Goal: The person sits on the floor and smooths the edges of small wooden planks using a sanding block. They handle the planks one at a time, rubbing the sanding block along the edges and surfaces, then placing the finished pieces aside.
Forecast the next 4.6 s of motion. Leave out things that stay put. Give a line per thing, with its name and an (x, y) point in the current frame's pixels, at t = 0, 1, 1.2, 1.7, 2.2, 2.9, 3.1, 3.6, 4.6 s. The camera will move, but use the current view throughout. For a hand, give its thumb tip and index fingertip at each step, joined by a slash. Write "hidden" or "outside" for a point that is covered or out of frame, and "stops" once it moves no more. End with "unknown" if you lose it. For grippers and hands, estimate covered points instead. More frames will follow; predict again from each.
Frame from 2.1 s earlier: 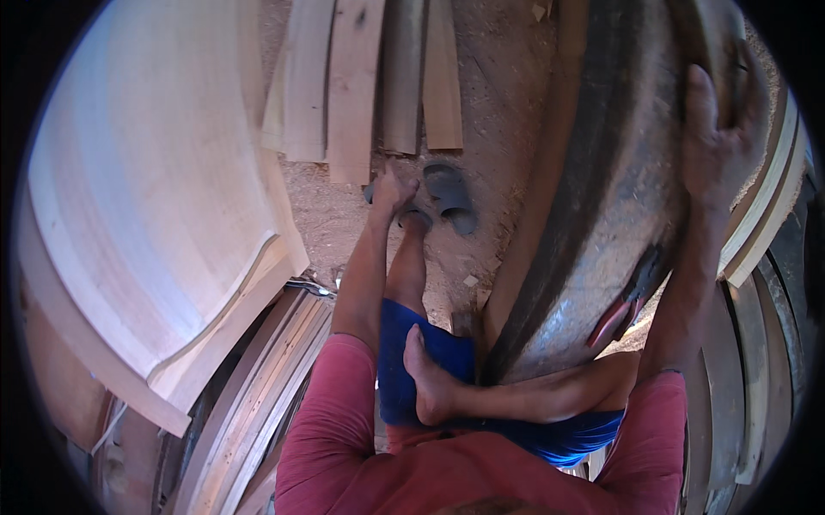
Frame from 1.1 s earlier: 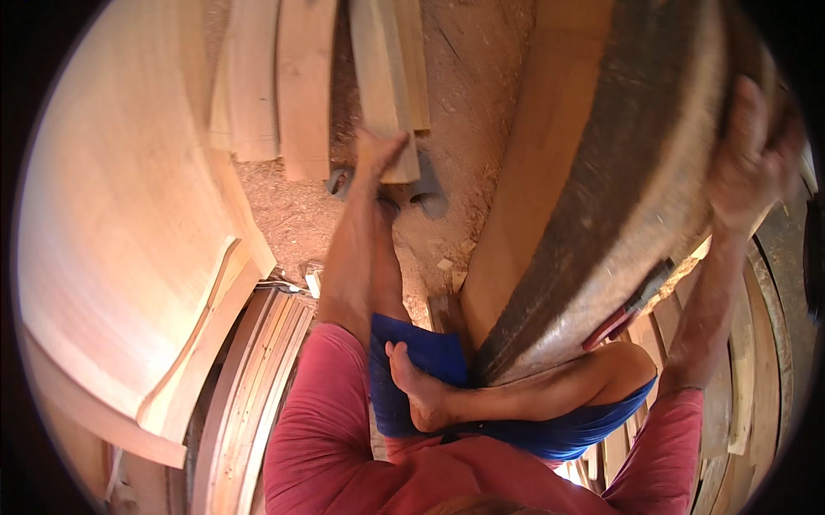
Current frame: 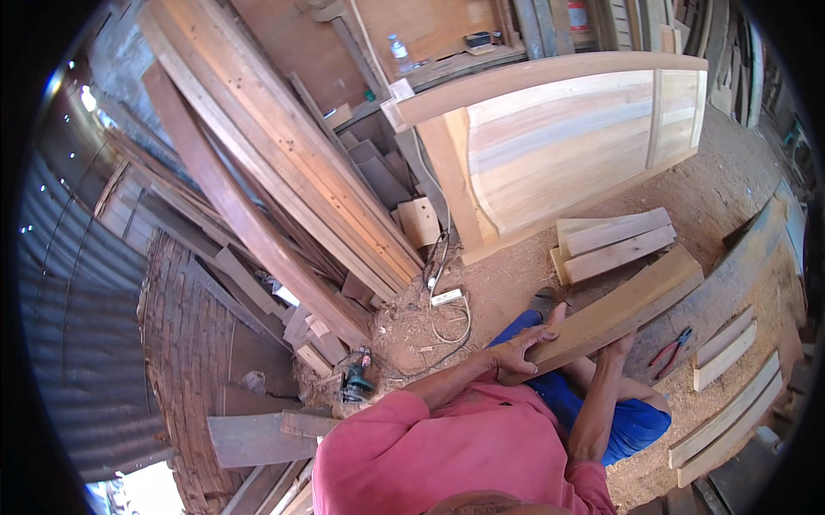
short light wooden plank: (612, 313) (574, 290) (570, 292) (564, 297) (549, 282) (556, 279) (559, 281) (560, 279) (573, 278)
wooden sanding block: hidden hidden hidden hidden hidden (573, 308) (578, 313) (576, 313) (646, 301)
left hand: (535, 373)/(557, 331) (652, 214)/(653, 208) (640, 204)/(644, 198) (615, 197)/(623, 194) (597, 187)/(601, 177) (601, 177)/(605, 171) (607, 177)/(612, 172) (606, 178)/(611, 172) (609, 173)/(627, 184)
right hand: (636, 315)/(625, 299) (594, 275)/(593, 256) (600, 274)/(588, 254) (591, 277)/(577, 256) (554, 306)/(553, 297) (588, 309)/(570, 307) (595, 311)/(572, 309) (593, 310)/(571, 307) (668, 329)/(643, 276)

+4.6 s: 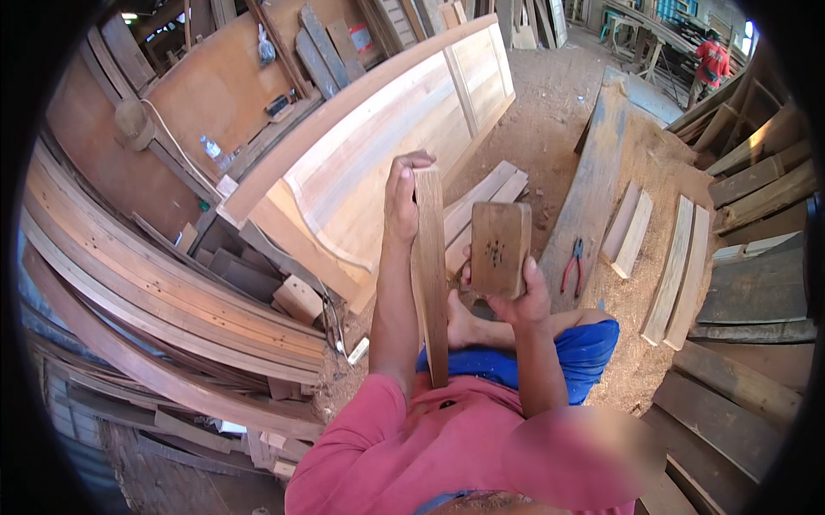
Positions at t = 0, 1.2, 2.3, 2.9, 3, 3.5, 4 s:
short light wooden plank: (431, 270) (430, 276) (439, 277) (457, 274) (458, 269) (456, 267) (485, 235)
wooden sanding block: (499, 248) (499, 249) (476, 203) (496, 158) (501, 171) (494, 218) (534, 152)
left hand: (401, 168)/(427, 165) (397, 166)/(420, 164) (416, 177)/(434, 179) (439, 174)/(457, 173) (439, 181)/(452, 165) (463, 213)/(449, 179) (505, 221)/(473, 148)
right hand: (534, 257)/(485, 230) (533, 251)/(491, 220) (460, 228)/(484, 171) (487, 158)/(511, 116) (495, 165)/(517, 122) (481, 222)/(508, 174) (545, 139)/(542, 104)

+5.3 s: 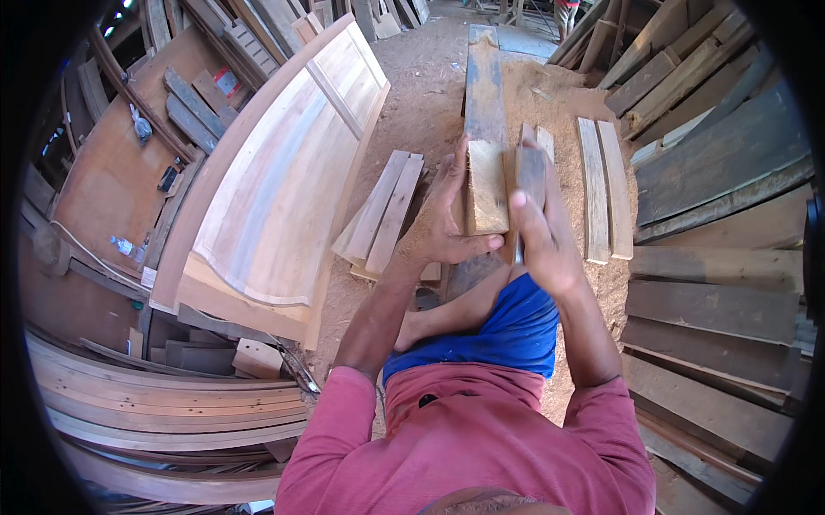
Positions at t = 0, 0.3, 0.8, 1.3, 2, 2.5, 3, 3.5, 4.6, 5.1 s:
short light wooden plank: (486, 193) (483, 188) (489, 229) (487, 289) (466, 252) (473, 242) (472, 241) (474, 242) (467, 248) (468, 247)
wooden sanding block: (526, 193) (522, 204) (522, 237) (508, 250) (492, 263) (497, 267) (494, 263) (497, 265) (480, 320) (487, 295)
left hand: (502, 249)/(463, 136) (505, 248)/(465, 136) (499, 287)/(467, 168) (477, 371)/(525, 313) (450, 291)/(461, 278) (457, 279)/(474, 271) (456, 272)/(479, 270) (458, 271)/(481, 273) (446, 295)/(468, 299) (452, 289)/(475, 293)
right hand: (516, 182)/(533, 135) (517, 194)/(535, 142) (521, 219)/(501, 212) (509, 268)/(483, 262) (486, 248)/(480, 245) (489, 268)/(498, 247) (484, 268)/(500, 245) (487, 275)/(504, 249) (471, 314)/(481, 293) (474, 290)/(486, 275)

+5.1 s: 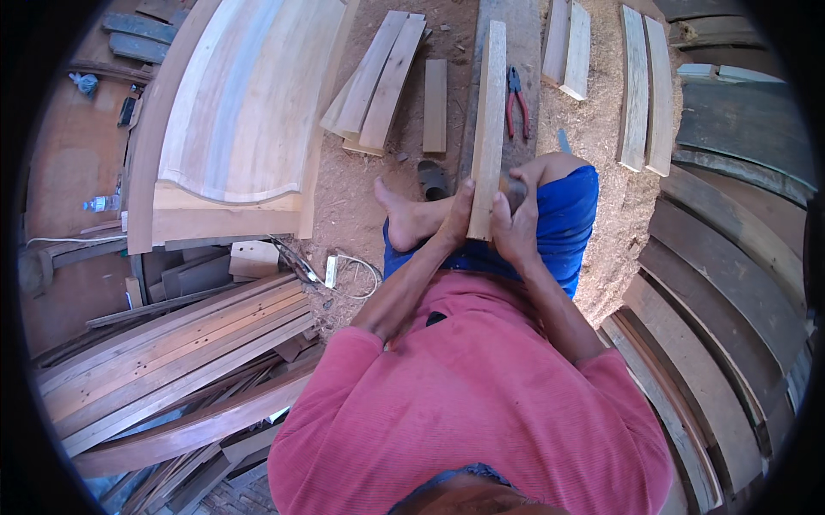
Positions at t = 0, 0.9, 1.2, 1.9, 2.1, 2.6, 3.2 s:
short light wooden plank: (490, 129) (488, 127) (485, 125) (493, 147) (487, 143) (474, 140) (473, 137)
wooden sanding block: (513, 200) (514, 165) (494, 241) (530, 184) (529, 141) (525, 151) (512, 156)
left hand: (467, 179)/(495, 184) (465, 170)/(485, 175) (463, 171)/(486, 183) (484, 204)/(459, 192) (482, 199)/(456, 192) (480, 206)/(459, 198) (466, 217)/(444, 192)
right hand: (498, 192)/(513, 172) (499, 164)/(512, 149) (484, 236)/(499, 210) (541, 159)/(524, 151) (546, 115)/(524, 115) (540, 126)/(521, 123) (526, 136)/(515, 127)

